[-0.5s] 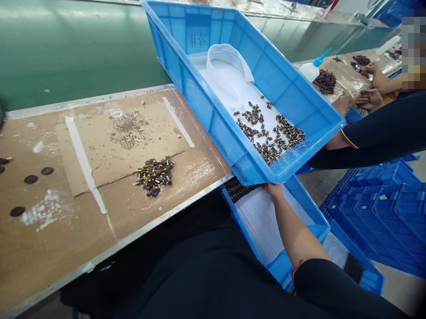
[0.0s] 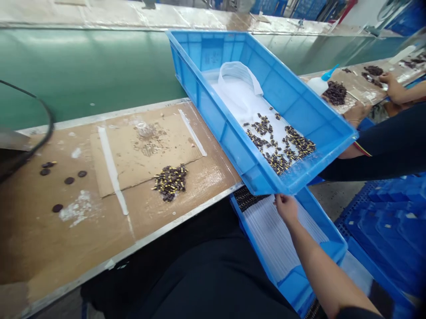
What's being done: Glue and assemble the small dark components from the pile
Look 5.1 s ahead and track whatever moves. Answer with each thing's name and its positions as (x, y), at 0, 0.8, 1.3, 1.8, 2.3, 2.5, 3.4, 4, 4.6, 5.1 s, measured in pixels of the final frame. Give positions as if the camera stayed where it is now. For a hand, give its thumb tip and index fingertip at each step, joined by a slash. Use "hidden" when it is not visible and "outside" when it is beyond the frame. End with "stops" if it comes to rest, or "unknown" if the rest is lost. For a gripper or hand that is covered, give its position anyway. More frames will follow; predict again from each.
dark round disc: hidden (81, 136) (91, 141) (101, 140) (103, 141) (103, 142) (107, 142) (107, 140) (105, 138) (82, 141)
small dark piece with gold tip: hidden hidden (149, 116) (141, 116) (139, 118) (140, 119) (152, 117) (116, 138) (119, 134) (89, 140)
right hand: (274, 195)/(275, 200) (166, 169)/(161, 170) (145, 111)/(147, 111) (144, 117)/(140, 113) (143, 120)/(137, 118) (143, 120)/(138, 117) (153, 118)/(150, 116) (114, 136)/(121, 133) (120, 131)/(128, 129) (95, 145)/(88, 136)

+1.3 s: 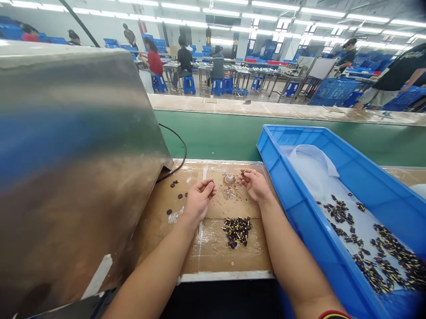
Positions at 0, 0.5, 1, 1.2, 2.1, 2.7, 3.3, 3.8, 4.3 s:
dark round disc: (212, 183) (214, 183) (214, 183) (214, 184) (215, 184) (218, 184) (221, 184) (214, 185) (215, 185)
small dark piece with gold tip: (242, 175) (234, 171) (232, 172) (232, 172) (239, 173) (226, 186) (227, 184) (221, 187) (220, 187)
left hand: (215, 183)/(212, 180) (217, 183)/(214, 181) (216, 184)/(215, 180) (216, 184)/(215, 181) (218, 185)/(216, 181) (219, 187)/(218, 182) (221, 189)/(221, 185) (214, 184)/(213, 184) (215, 184)/(214, 184)
right hand: (243, 173)/(241, 171) (237, 173)/(234, 169) (235, 174)/(231, 171) (234, 174)/(231, 171) (241, 174)/(238, 172) (228, 186)/(228, 183) (231, 183)/(231, 182) (222, 191)/(221, 185) (221, 192)/(220, 186)

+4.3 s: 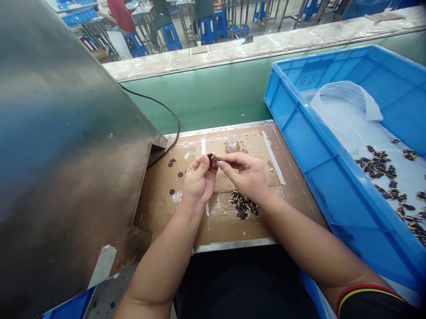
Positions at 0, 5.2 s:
left hand: (209, 157)/(209, 156) (181, 260)/(184, 266)
right hand: (219, 165)/(216, 158) (236, 137)/(236, 136)

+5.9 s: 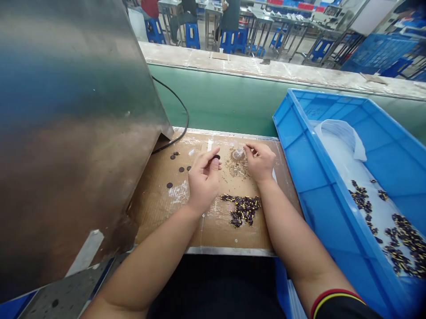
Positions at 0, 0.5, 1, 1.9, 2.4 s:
dark round disc: (217, 157) (221, 159) (228, 161) stops
small dark piece with gold tip: (244, 147) (241, 161) (236, 165) (232, 163) (231, 164)
left hand: (218, 162)/(220, 149) (224, 160)/(221, 158) (231, 166)/(229, 161) (224, 162)/(221, 159) (228, 165)/(224, 161)
right hand: (245, 148)/(244, 146) (245, 156)/(242, 154) (240, 161)/(238, 161) (234, 169)/(232, 161) (235, 170)/(230, 163)

